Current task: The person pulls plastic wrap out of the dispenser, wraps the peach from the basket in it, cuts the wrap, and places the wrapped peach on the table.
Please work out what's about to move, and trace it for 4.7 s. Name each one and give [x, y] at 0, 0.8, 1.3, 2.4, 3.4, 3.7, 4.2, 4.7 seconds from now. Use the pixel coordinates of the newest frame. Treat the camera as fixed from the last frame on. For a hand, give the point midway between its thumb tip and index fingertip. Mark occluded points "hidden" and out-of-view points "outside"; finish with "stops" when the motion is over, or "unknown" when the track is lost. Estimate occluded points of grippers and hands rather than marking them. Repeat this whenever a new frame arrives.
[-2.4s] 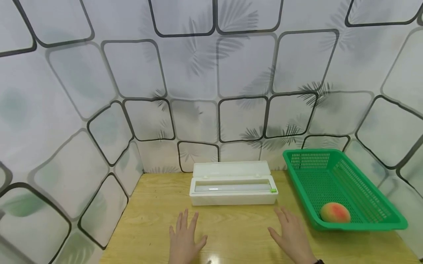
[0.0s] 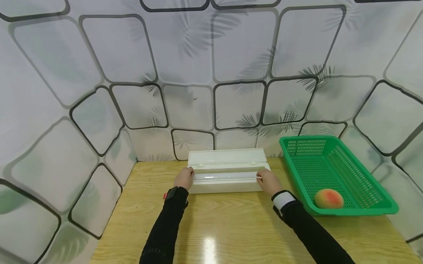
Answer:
clear plastic wrap sheet: hidden [221, 177] [227, 176] [228, 166] [230, 157] [229, 154] [230, 151] [230, 146]
left hand: [195, 174] [193, 173] [193, 172] [191, 163] [189, 146] [187, 140] [185, 130] [184, 120]
right hand: [256, 178] [243, 174] [262, 173] [265, 160] [270, 142] [271, 136] [276, 125] [278, 113]

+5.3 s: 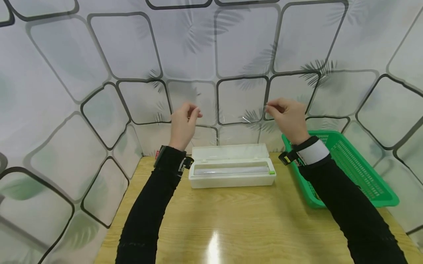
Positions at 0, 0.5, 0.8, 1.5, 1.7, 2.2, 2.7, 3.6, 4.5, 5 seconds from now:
clear plastic wrap sheet: [233, 139] [233, 158] [238, 179] [241, 210] [240, 214] [237, 215] [236, 216] [238, 218] [241, 223] [241, 223]
left hand: [199, 110] [190, 144] [180, 177] [184, 242] [189, 252] outside outside outside [201, 242] [206, 237]
right hand: [266, 107] [273, 144] [289, 174] [301, 240] [297, 248] [286, 259] outside outside [282, 222] [305, 200]

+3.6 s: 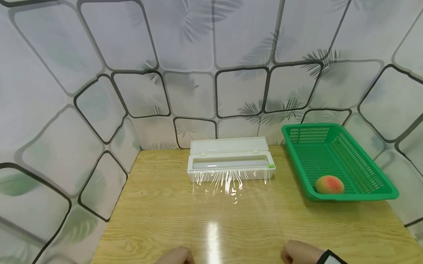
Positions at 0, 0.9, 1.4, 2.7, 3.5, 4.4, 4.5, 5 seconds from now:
peach: [329, 186] [329, 186] [329, 186] [327, 185] [329, 172] [259, 212] [252, 216] [239, 224]
left hand: outside [200, 236] [205, 232] [206, 231] [207, 233] [206, 233] [207, 234] [209, 238]
right hand: outside [281, 216] [304, 194] [326, 183] [329, 168] [258, 209] [251, 214] [238, 221]

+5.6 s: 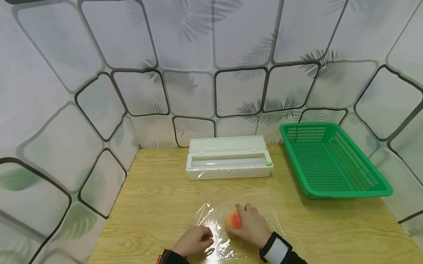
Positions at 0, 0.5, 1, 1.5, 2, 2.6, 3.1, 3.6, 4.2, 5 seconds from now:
peach: [236, 222] [237, 222] [237, 222] [237, 222] [237, 222] [237, 222] [237, 222] [238, 221] [238, 217] [234, 208]
left hand: [212, 240] [207, 254] [204, 256] [207, 250] [203, 232] [203, 228] [211, 221] [238, 223] [235, 212] [233, 199]
right hand: [232, 218] [254, 232] [270, 247] [269, 242] [263, 241] [264, 229] [265, 226] [264, 226] [272, 222] [255, 215]

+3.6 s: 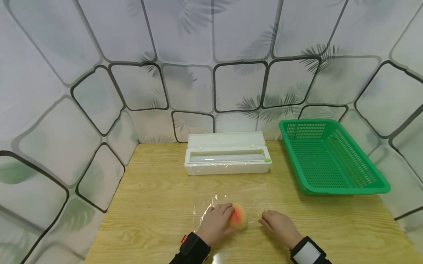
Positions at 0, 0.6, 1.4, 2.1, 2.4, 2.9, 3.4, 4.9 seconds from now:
peach: [235, 216] [235, 212] [232, 204] [230, 199] [230, 199] [231, 197] [233, 196] [229, 187]
clear plastic wrap sheet: [233, 202] [232, 199] [232, 195] [230, 192] [228, 193] [227, 192] [233, 190] [229, 184]
left hand: [235, 218] [232, 208] [231, 195] [226, 193] [215, 192] [206, 177] [233, 193] [230, 179]
right hand: [261, 222] [269, 218] [252, 210] [236, 202] [233, 200] [234, 197] [234, 195] [232, 187]

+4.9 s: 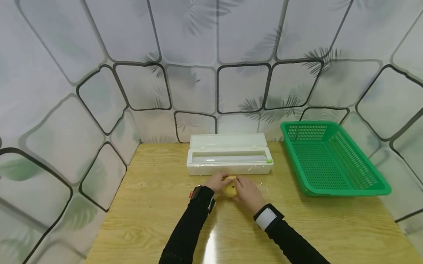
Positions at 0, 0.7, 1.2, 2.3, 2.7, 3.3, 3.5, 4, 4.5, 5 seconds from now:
peach: [231, 187] [231, 180] stops
right hand: [234, 187] [232, 183] stops

